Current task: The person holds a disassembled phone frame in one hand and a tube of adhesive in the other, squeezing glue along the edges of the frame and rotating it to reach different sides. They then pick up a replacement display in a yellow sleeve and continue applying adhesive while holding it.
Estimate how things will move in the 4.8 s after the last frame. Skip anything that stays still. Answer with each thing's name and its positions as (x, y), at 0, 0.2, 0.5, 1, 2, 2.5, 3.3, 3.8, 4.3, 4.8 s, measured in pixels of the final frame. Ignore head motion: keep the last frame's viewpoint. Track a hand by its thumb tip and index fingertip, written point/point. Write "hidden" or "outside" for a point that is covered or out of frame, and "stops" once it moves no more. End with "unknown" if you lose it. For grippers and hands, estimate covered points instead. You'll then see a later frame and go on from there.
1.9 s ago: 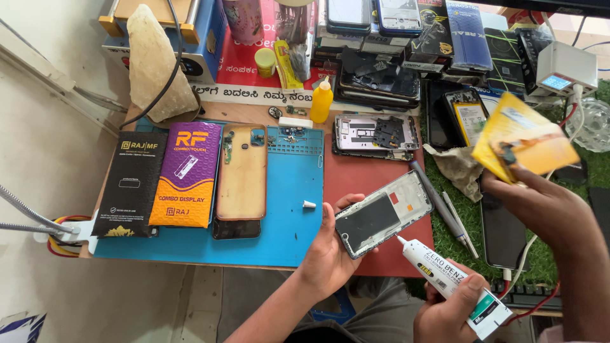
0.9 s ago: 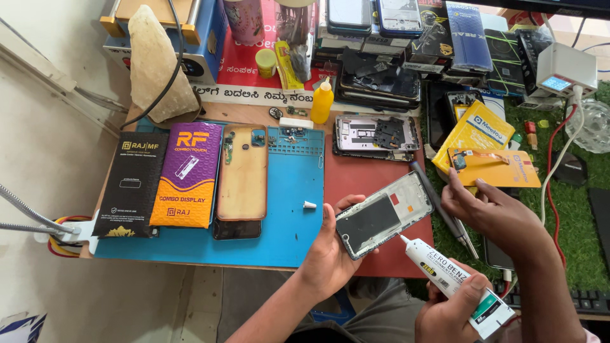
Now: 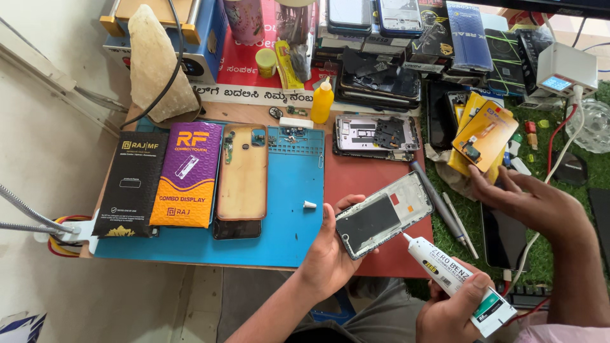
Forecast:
white adhesive tube: (459, 281) (460, 281) (461, 280) (462, 279) (464, 277) (466, 274) (470, 272) stops
right hand: (489, 277)/(460, 264) (489, 279)/(461, 264) (490, 277)/(462, 264) (491, 276)/(463, 263) (492, 273)/(465, 262) (493, 270)/(468, 259) (497, 271)/(473, 260) stops

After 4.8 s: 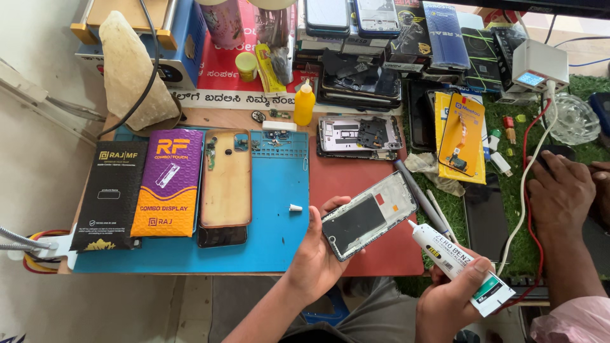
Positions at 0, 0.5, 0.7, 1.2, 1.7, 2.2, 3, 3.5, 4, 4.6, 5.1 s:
disassembled phone frame: (369, 216) (369, 216) (369, 216) (368, 216) (369, 216) (368, 216) (367, 216) (367, 217) (368, 216) (367, 217) (372, 232)
white adhesive tube: (460, 266) (463, 264) (462, 264) (464, 262) (466, 261) (467, 259) (468, 258) (469, 256) (470, 259) (470, 258) (488, 243)
right hand: (486, 261)/(459, 252) (487, 261)/(459, 252) (488, 260)/(460, 251) (490, 257)/(462, 250) (491, 258)/(465, 250) (493, 257)/(465, 248) (495, 254)/(468, 245) (495, 253)/(468, 245) (496, 256)/(470, 247) (495, 253)/(466, 245) (535, 254)/(486, 228)

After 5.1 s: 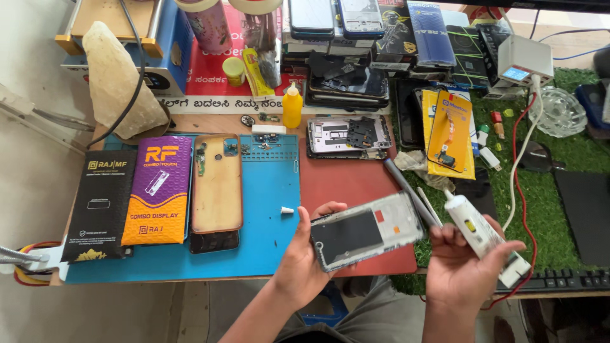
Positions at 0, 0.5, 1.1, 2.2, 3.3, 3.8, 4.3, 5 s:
disassembled phone frame: (366, 232) (361, 247) (363, 226) (354, 200) (353, 199) stops
white adhesive tube: (483, 238) (449, 222) (439, 225) (392, 300) (391, 297) (393, 297) (395, 296) (399, 296)
left hand: (299, 210)/(342, 209) (274, 235)/(348, 203) (361, 253)/(365, 192) (319, 197)/(376, 194) (318, 196)/(377, 195) (319, 200)/(374, 193) (317, 197)/(373, 190) (318, 198)/(370, 188)
right hand: (529, 247)/(480, 224) (488, 226)/(451, 203) (469, 233)/(435, 212) (410, 295)/(393, 277) (409, 289)/(390, 275) (410, 287)/(391, 275) (412, 287)/(394, 273) (415, 286)/(398, 272)

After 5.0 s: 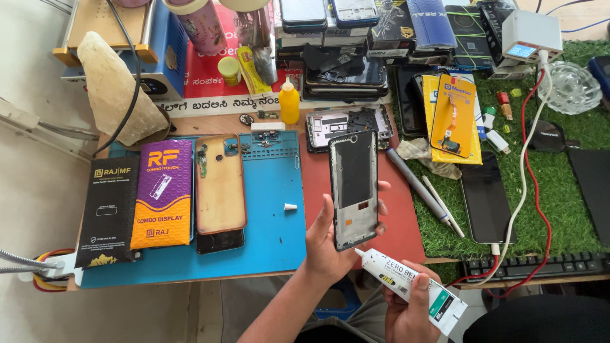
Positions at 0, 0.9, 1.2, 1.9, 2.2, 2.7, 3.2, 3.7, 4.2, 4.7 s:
white adhesive tube: (411, 287) (417, 285) (420, 284) (427, 282) (428, 281) (429, 281) (431, 281) stops
right hand: (427, 276)/(409, 263) (433, 274)/(415, 262) (436, 275)/(418, 262) (443, 273)/(425, 261) (445, 271)/(426, 260) (444, 271)/(426, 259) (448, 272)/(430, 260) stops

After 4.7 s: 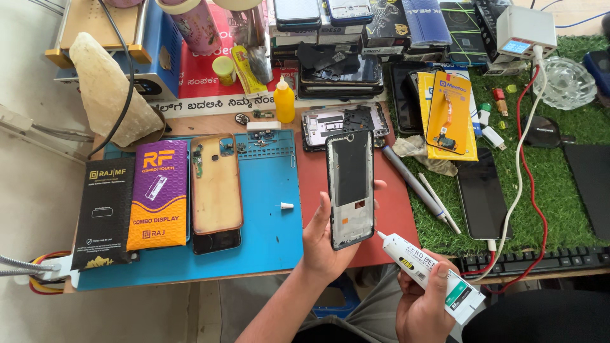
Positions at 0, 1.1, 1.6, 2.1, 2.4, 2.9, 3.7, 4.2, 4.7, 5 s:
disassembled phone frame: (351, 190) (352, 190) (353, 190) (354, 190) (354, 191) (354, 191) (355, 191) (354, 191) (353, 198) (361, 216)
white adhesive tube: (431, 274) (431, 271) (432, 268) (433, 266) (433, 265) (435, 263) (435, 261) (443, 257) (447, 263) (447, 269)
left hand: (319, 191)/(366, 178) (320, 191)/(367, 177) (320, 191)/(369, 177) (321, 192)/(369, 178) (320, 191)/(370, 179) (322, 192)/(371, 180) (321, 193)/(370, 181) (320, 189)/(372, 179) (319, 196)/(374, 186) (326, 211)/(374, 188)
right hand: (448, 265)/(428, 254) (446, 262)/(429, 249) (448, 260)/(430, 247) (449, 256)/(429, 244) (450, 255)/(429, 244) (450, 254)/(430, 241) (452, 252)/(432, 241) (472, 251)/(437, 236) (475, 253)/(440, 249) (474, 256)/(444, 259)

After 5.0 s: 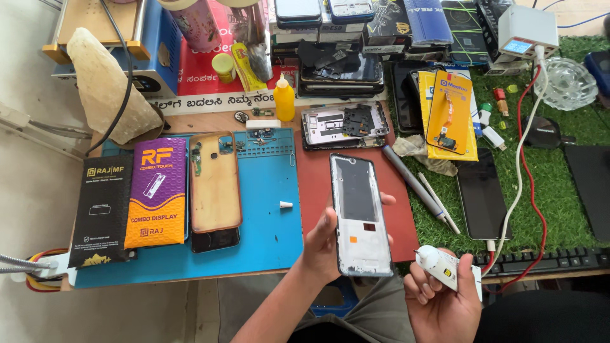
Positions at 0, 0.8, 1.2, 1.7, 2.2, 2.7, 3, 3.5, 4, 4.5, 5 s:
white adhesive tube: (446, 269) (433, 280) (433, 281) (432, 278) (432, 276) (448, 270) (455, 286) (443, 285) stops
left hand: (325, 210)/(373, 187) (329, 221)/(371, 178) (330, 221)/(372, 178) (329, 222)/(372, 179) (330, 223)/(373, 180) (332, 222)/(369, 178) (328, 215)/(366, 176) (327, 215)/(367, 177) (328, 215)/(367, 176) (330, 218)/(369, 179) (333, 220)/(371, 180)
right hand: (473, 257)/(442, 259) (452, 263)/(428, 266) (450, 263)/(427, 267) (449, 261)/(425, 264) (451, 259)/(424, 262) (473, 262)/(446, 257) (491, 280)/(453, 259) (499, 286)/(438, 265) (478, 277)/(430, 265) (477, 277)/(434, 265) (479, 276)/(435, 263)

